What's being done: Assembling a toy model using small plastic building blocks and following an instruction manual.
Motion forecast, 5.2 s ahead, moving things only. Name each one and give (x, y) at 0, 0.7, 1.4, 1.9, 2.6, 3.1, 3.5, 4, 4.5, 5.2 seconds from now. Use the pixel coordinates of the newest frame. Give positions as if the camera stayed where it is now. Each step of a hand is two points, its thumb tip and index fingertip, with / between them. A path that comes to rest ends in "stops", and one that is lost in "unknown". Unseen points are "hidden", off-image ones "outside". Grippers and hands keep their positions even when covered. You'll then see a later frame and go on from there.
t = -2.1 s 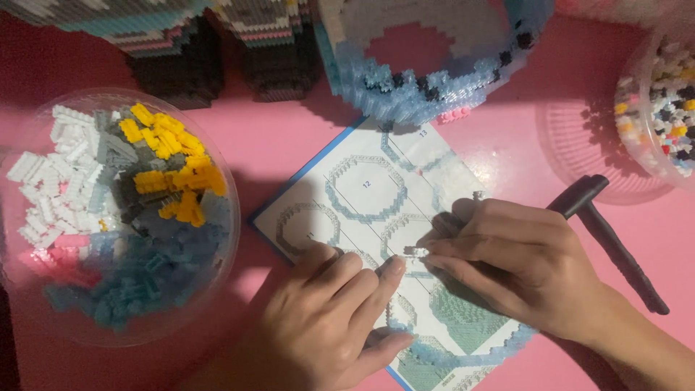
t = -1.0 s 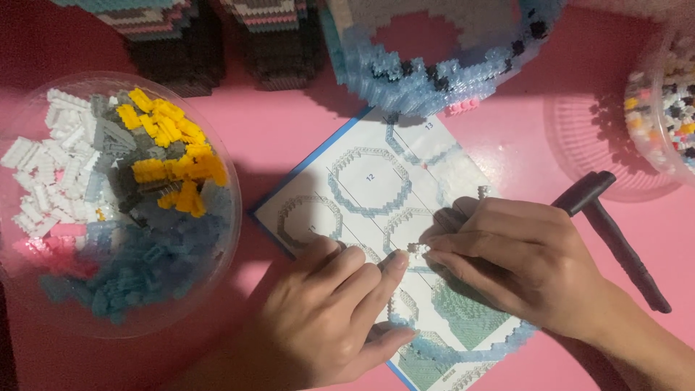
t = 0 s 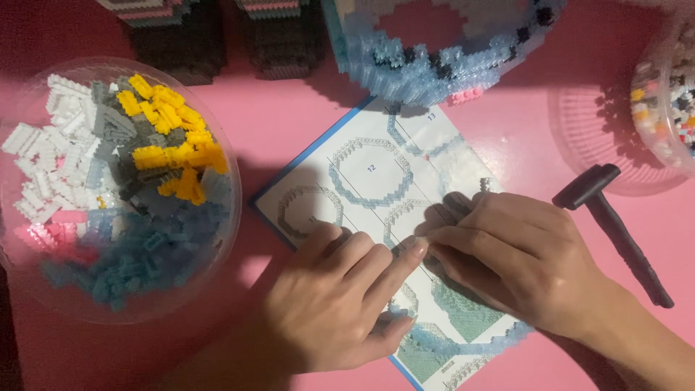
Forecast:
small black toy hammer: (614, 226) (614, 226) (614, 226) (555, 259) (510, 284) (491, 279) (678, 204) (569, 193) stops
tiny white building block: (485, 185) (485, 185) (485, 185) (485, 185) (485, 185) (485, 185) (485, 185) (485, 185) (497, 192) (439, 237)
left hand: (414, 317)/(418, 238) (411, 317)/(417, 241) (419, 321)/(414, 242) (423, 332)/(415, 263) (412, 330)/(404, 266) (411, 332)/(402, 272) (411, 332)/(409, 269) (407, 324)/(409, 267) (407, 319)/(412, 255) (406, 313)/(408, 254)
right hand: (436, 252)/(440, 235) (436, 252)/(442, 239) (471, 267)/(486, 235) unknown

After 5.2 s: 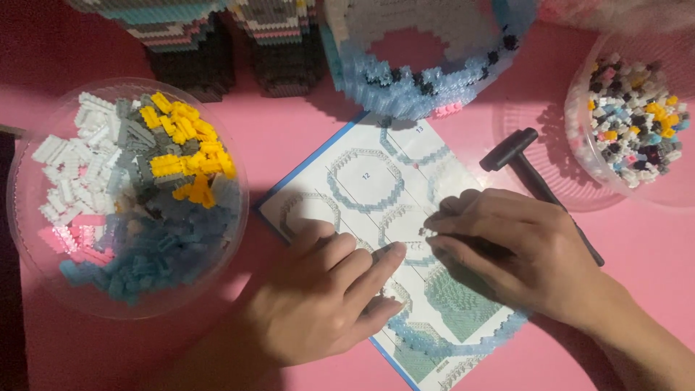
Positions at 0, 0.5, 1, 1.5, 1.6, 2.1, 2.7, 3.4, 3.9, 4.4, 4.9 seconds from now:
right hand: (444, 254)/(437, 231) (439, 259)/(436, 239) (437, 256)/(435, 239) (436, 255)/(434, 238) (435, 256)/(432, 238) (435, 257)/(433, 239) (432, 257)/(431, 239) stops

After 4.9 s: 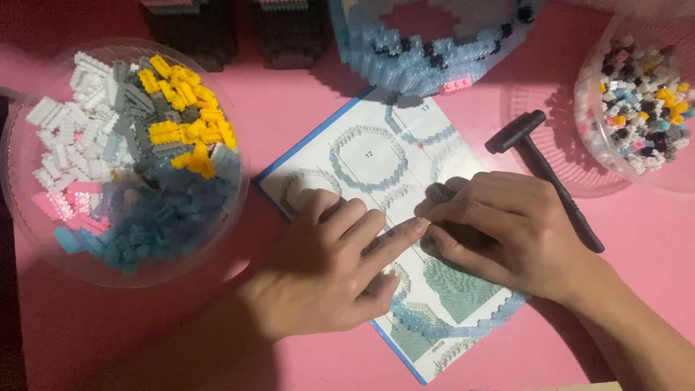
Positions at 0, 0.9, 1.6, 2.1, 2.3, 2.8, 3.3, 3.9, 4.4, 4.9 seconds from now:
small black toy hammer: (545, 173) (593, 188) (565, 234) (560, 198) (563, 185) (537, 191) stops
partly built blue and white block ring: (454, 331) (454, 331) (454, 331) (454, 331) (454, 331) (469, 344) (456, 354) (435, 337) (452, 335) (452, 335)
tiny white building block: hidden (441, 220) (441, 220) (441, 220) (441, 220) (446, 229) (435, 227) (424, 226) stops
left hand: (395, 272)/(417, 215) (420, 284)/(420, 226) (419, 282)/(410, 226) (417, 280)/(415, 215) (419, 282)/(416, 218) (426, 356)/(393, 284) (399, 332)/(396, 223) (392, 317)/(387, 236) (390, 313)/(387, 237) (394, 311)/(395, 240)
right hand: (434, 237)/(433, 217) (647, 257)/(660, 256) (571, 302)/(576, 305) (595, 272)/(579, 282) (610, 245)/(613, 247) (662, 161)/(686, 140) (534, 257)/(570, 232) (401, 291)/(383, 272) (433, 282)/(409, 261) (439, 278)/(418, 259)

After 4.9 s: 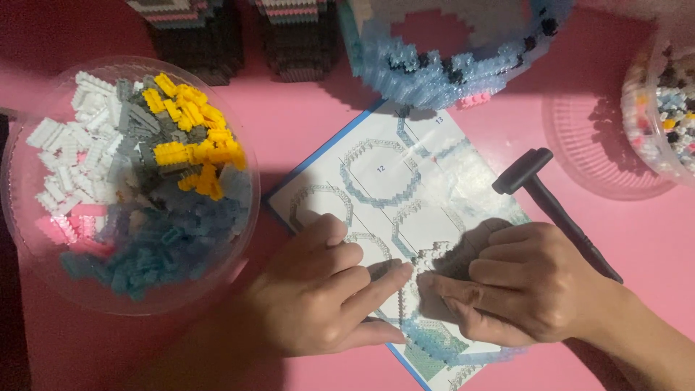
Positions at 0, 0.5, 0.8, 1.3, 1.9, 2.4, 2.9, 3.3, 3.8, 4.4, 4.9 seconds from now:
left hand: (404, 334)/(406, 262) (410, 345)/(403, 261) (413, 343)/(400, 260) (412, 343)/(400, 261) (418, 334)/(405, 258) (415, 305)/(394, 215) (420, 302)/(402, 211) (422, 307)/(403, 214) (420, 303)/(405, 212) (420, 303)/(406, 209) (417, 300)/(407, 206)
right hand: (451, 301)/(430, 281) (445, 303)/(426, 277) (452, 305)/(432, 283) (449, 301)/(430, 276) (454, 303)/(428, 276) (457, 301)/(432, 278) (458, 298)/(429, 274) (460, 293)/(431, 271) (457, 289)/(437, 268) (474, 287)/(451, 268) (464, 286)/(448, 265)

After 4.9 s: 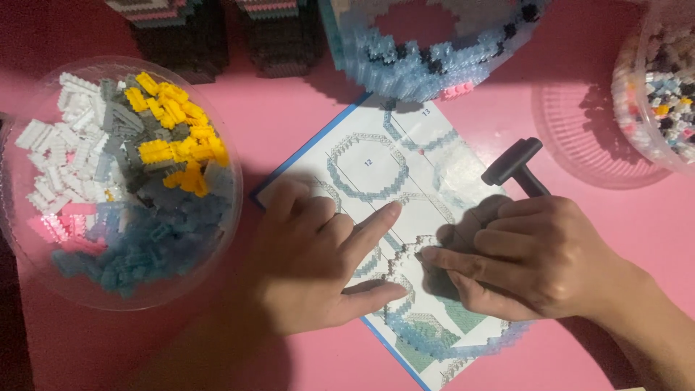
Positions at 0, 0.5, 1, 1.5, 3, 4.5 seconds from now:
left hand: (405, 293)/(393, 199) (401, 283)/(399, 194) (403, 288)/(402, 191) (416, 301)/(403, 202) (414, 304)/(409, 236) (399, 290)/(389, 233)
right hand: (452, 278)/(435, 257) (467, 270)/(446, 249) (464, 267)/(445, 239) (496, 235)/(477, 211) (112, 265)/(94, 243) (457, 270)/(450, 244)

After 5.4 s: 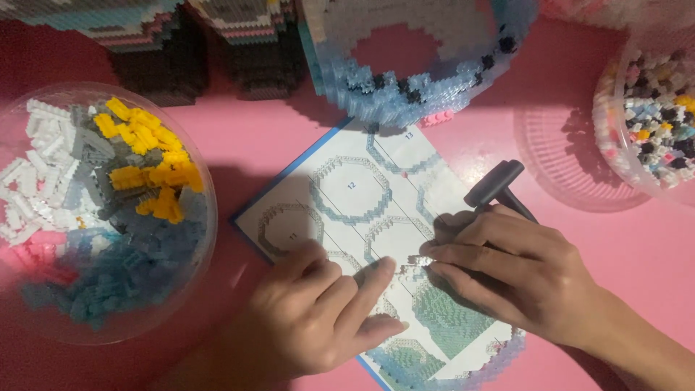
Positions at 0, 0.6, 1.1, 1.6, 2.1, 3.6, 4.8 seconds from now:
small black toy hammer: (514, 204) (514, 204) (514, 204) (514, 204) (514, 204) (514, 204) (597, 239)
short white building block: (420, 261) (420, 262) (423, 255) (418, 262) (413, 265) hidden (434, 287)
left hand: (399, 313)/(384, 263) (398, 311)/(377, 266) (398, 312)/(378, 265) (397, 316)/(391, 274) (397, 314)/(389, 271) (399, 314)/(405, 261) (405, 326)/(408, 243)
right hand: (439, 282)/(432, 257) (440, 284)/(437, 263) (439, 279)/(438, 254) (444, 284)/(435, 259) (434, 283)/(426, 259) (425, 276)/(422, 255) (637, 287)/(648, 271)

